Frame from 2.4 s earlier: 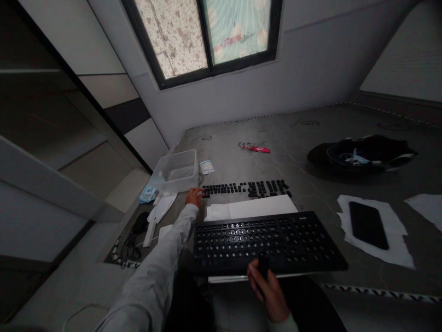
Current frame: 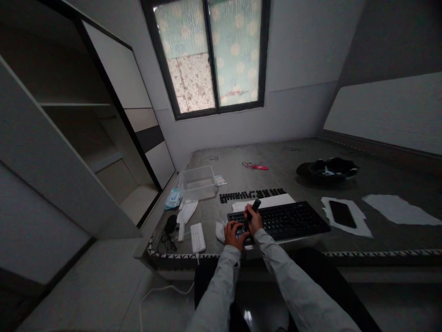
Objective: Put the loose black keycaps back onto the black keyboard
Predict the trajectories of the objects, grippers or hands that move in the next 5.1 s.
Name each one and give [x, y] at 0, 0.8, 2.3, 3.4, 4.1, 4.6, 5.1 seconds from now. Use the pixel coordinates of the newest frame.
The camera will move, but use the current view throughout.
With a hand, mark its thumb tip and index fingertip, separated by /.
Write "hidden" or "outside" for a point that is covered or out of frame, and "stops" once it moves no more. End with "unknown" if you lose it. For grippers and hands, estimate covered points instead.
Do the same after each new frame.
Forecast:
black-handled keycap prying tool: [254, 208] [247, 205] [243, 209] [246, 217] [248, 212] stops
left hand: [247, 233]/[242, 225] [246, 233]/[242, 225] [237, 228]/[240, 225] [239, 231]/[241, 226] stops
right hand: [247, 204]/[247, 210] [241, 205]/[242, 212] [236, 208]/[238, 217] [237, 215]/[240, 224] [240, 211]/[242, 220] [239, 207]/[243, 216] [239, 209]/[243, 217]

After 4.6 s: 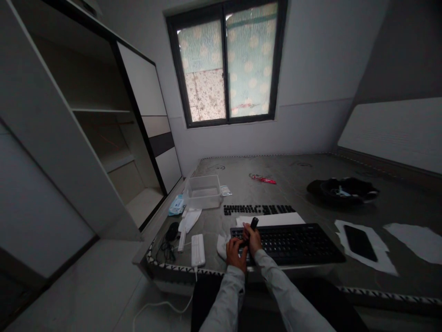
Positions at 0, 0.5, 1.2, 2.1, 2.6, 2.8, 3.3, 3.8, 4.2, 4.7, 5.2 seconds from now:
black-handled keycap prying tool: [253, 224] [253, 227] [263, 230] [292, 279] [287, 275] stops
small black keycap: hidden hidden hidden [236, 244] [232, 242] [223, 245] [221, 250] [218, 255] [220, 256] stops
left hand: [244, 248]/[244, 243] [245, 249]/[245, 244] [244, 247]/[245, 244] [237, 244]/[238, 240] [233, 242]/[235, 240] [225, 242]/[225, 241] unknown
right hand: [244, 223]/[248, 233] [244, 225]/[247, 234] [256, 225]/[257, 238] [295, 286]/[284, 273] [291, 283]/[282, 269] [292, 283]/[282, 269] stops

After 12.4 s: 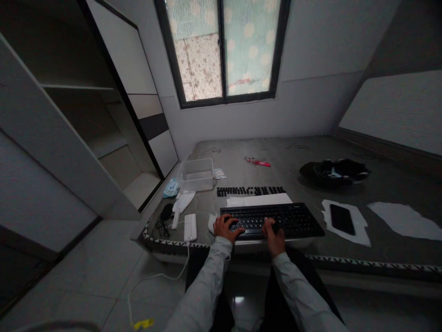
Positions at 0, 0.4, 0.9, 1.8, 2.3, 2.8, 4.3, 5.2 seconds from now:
black-handled keycap prying tool: [275, 227] [257, 206] [250, 204] [241, 204] [245, 211] hidden [255, 207] [249, 202]
left hand: [244, 230]/[238, 221] [242, 229]/[237, 221] [243, 231]/[237, 221] [239, 230]/[236, 221] [234, 226]/[237, 221] stops
right hand: [267, 219]/[267, 232] [253, 199]/[251, 210] [242, 200]/[245, 210] [234, 203]/[239, 210] [237, 209]/[240, 216] unknown

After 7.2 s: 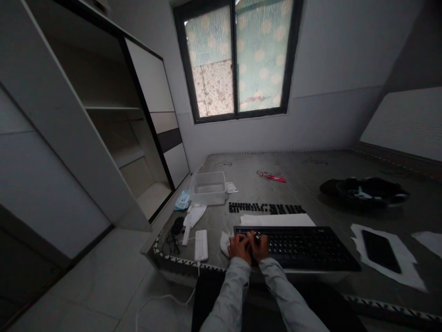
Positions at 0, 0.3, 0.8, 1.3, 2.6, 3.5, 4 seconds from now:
black-handled keycap prying tool: [258, 238] [259, 238] [261, 246] [288, 270] [270, 283] stops
left hand: [248, 244]/[252, 241] [248, 245]/[250, 243] [246, 243]/[249, 241] [247, 241]/[249, 238] [260, 271]/[261, 267] [264, 279]/[263, 271] [260, 271]/[260, 267]
right hand: [247, 234]/[251, 242] [248, 233]/[251, 242] [252, 238]/[255, 248] [285, 257]/[286, 263] [277, 287]/[265, 270] [282, 290]/[263, 270] [283, 290]/[261, 268]

